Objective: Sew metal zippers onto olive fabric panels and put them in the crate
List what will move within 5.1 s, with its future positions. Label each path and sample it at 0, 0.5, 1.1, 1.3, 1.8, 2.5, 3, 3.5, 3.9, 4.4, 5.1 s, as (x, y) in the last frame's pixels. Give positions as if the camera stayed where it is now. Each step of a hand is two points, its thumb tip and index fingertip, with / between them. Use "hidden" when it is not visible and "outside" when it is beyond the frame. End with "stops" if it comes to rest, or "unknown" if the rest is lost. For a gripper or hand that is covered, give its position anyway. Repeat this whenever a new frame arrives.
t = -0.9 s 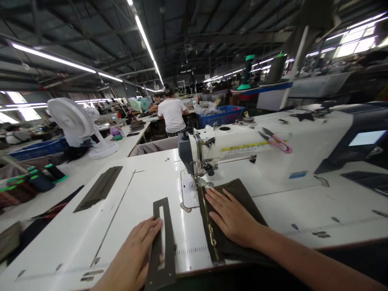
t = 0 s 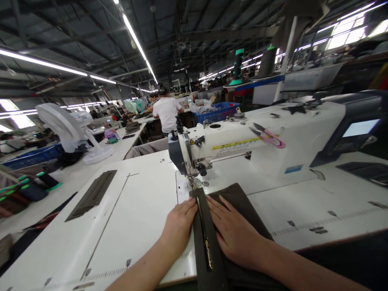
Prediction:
olive fabric panel with metal zipper: (233, 229) (234, 217) (237, 216) (235, 216) (223, 198) (224, 198) (223, 195) (223, 197) (222, 204) (222, 196) (218, 183)
slotted olive strip: (205, 236) (205, 231) (204, 223) (204, 225) (198, 209) (199, 209) (198, 207) (197, 204) (195, 202) (197, 197) (196, 185)
left hand: (192, 213)/(200, 207) (192, 213)/(200, 203) (194, 215)/(203, 206) (196, 214)/(202, 208) (193, 199)/(197, 193) (195, 198)/(197, 194) (193, 198)/(197, 193) (191, 198)/(198, 193) (192, 204)/(198, 195) (202, 204)/(199, 194) (190, 193)/(197, 191)
right hand: (215, 229)/(198, 207) (203, 224)/(196, 197) (209, 228)/(201, 203) (212, 227)/(196, 206) (205, 207)/(192, 192) (208, 207)/(193, 191) (204, 206)/(191, 191) (204, 215)/(195, 206) (205, 229)/(197, 230) (206, 222)/(197, 223) (202, 204)/(195, 204)

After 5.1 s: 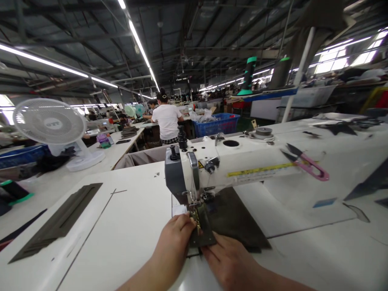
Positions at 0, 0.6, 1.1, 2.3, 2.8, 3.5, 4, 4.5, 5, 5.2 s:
left hand: (191, 230)/(200, 227) (191, 229)/(200, 230) (189, 234)/(184, 254) (198, 244)/(201, 245) (198, 244)/(199, 247) (198, 245)/(201, 246) (196, 264)/(193, 253) (195, 256)/(199, 253) (198, 246)/(197, 250) (197, 238)/(196, 244)
right hand: (208, 251)/(197, 248) (199, 231)/(198, 224) (201, 220)/(199, 228) (205, 211)/(204, 212) (203, 209)/(207, 207) (204, 203)/(207, 204) (211, 224)/(209, 224) (215, 256)/(202, 250) (215, 248)/(205, 248) (213, 242)/(203, 241)

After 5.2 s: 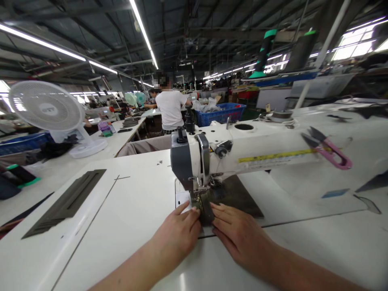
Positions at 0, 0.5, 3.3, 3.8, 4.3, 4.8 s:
olive fabric panel with metal zipper: (232, 199) (231, 191) (235, 223) (232, 223) (243, 232) (238, 230)
slotted olive strip: (202, 205) (202, 200) (231, 203) (229, 201) (228, 200) (231, 197)
left hand: (201, 223)/(199, 228) (197, 205)/(197, 212) (276, 270)/(284, 255) (277, 272)/(296, 260) (198, 215)/(203, 211) (188, 204)/(193, 205)
right hand: (216, 226)/(207, 226) (213, 217)/(200, 208) unknown

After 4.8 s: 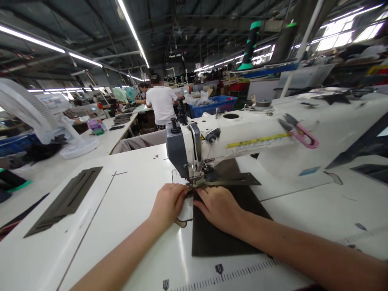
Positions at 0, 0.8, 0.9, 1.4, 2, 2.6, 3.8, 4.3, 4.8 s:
olive fabric panel with metal zipper: (229, 209) (230, 207) (230, 206) (229, 204) (227, 202) (218, 223) (213, 237) (229, 198) (227, 222)
slotted olive strip: (223, 181) (225, 178) (225, 177) (224, 175) (223, 175) (220, 211) (215, 206) (226, 181) (203, 226)
left hand: (185, 191)/(190, 192) (192, 196)/(195, 195) (192, 196)/(195, 195) (188, 194)/(193, 195) (187, 194)/(191, 196) (187, 209)/(194, 210) (197, 202)/(204, 201) (191, 188)/(191, 188) (191, 227)/(195, 231)
right hand: (198, 201)/(197, 194) (204, 197)/(197, 187) (204, 197)/(198, 186) (204, 196)/(196, 187) (204, 194)/(195, 187) (241, 216)/(239, 222) (231, 221)/(238, 229) (221, 229)/(224, 234) (220, 185)/(213, 176)

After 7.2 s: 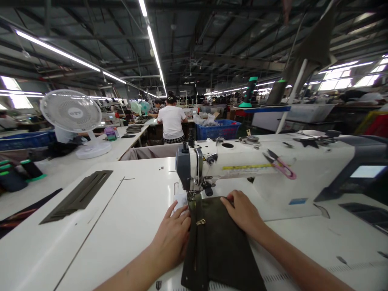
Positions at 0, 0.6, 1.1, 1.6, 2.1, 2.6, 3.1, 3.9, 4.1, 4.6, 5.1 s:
olive fabric panel with metal zipper: (226, 241) (225, 241) (222, 240) (225, 236) (223, 234) (222, 223) (224, 224) (224, 219) (223, 215) (220, 207) (219, 208)
slotted olive strip: (196, 241) (197, 239) (199, 240) (199, 242) (201, 241) (201, 230) (201, 231) (202, 223) (201, 220) (198, 213) (200, 215)
left hand: (191, 233)/(198, 220) (189, 233)/(198, 222) (189, 233)/(196, 224) (186, 233)/(200, 218) (189, 232)/(200, 219) (190, 224)/(200, 212) (192, 228)/(199, 222) (192, 227)/(199, 221) (191, 221)/(199, 217) (190, 214)/(195, 210) (187, 225)/(196, 210)
right hand: (224, 198)/(228, 200) (219, 193)/(223, 195) (206, 208)/(202, 202) (202, 220)/(195, 205) (203, 220)/(196, 206) (202, 211)/(195, 204) (211, 256)/(199, 236) (206, 245)/(196, 237) (204, 239)/(195, 231) (203, 226)/(192, 220) (200, 200)/(200, 201)

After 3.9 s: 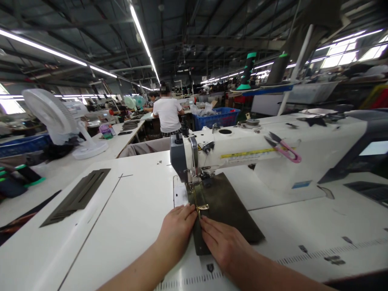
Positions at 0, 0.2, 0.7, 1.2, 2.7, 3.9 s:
olive fabric panel with metal zipper: (224, 210) (223, 205) (220, 198) (219, 199) (218, 195) (218, 191)
slotted olive strip: (202, 216) (201, 213) (198, 205) (200, 207) (196, 197) (196, 197)
left hand: (192, 220)/(199, 214) (191, 214)/(199, 209) (190, 207)/(195, 203) (187, 218)/(196, 203) (190, 213)/(199, 207) (193, 206)/(194, 209)
right hand: (207, 238)/(197, 230) (205, 232)/(195, 224) (203, 219)/(192, 213) (199, 192)/(199, 193) (202, 222)/(195, 204) (202, 209)/(194, 204)

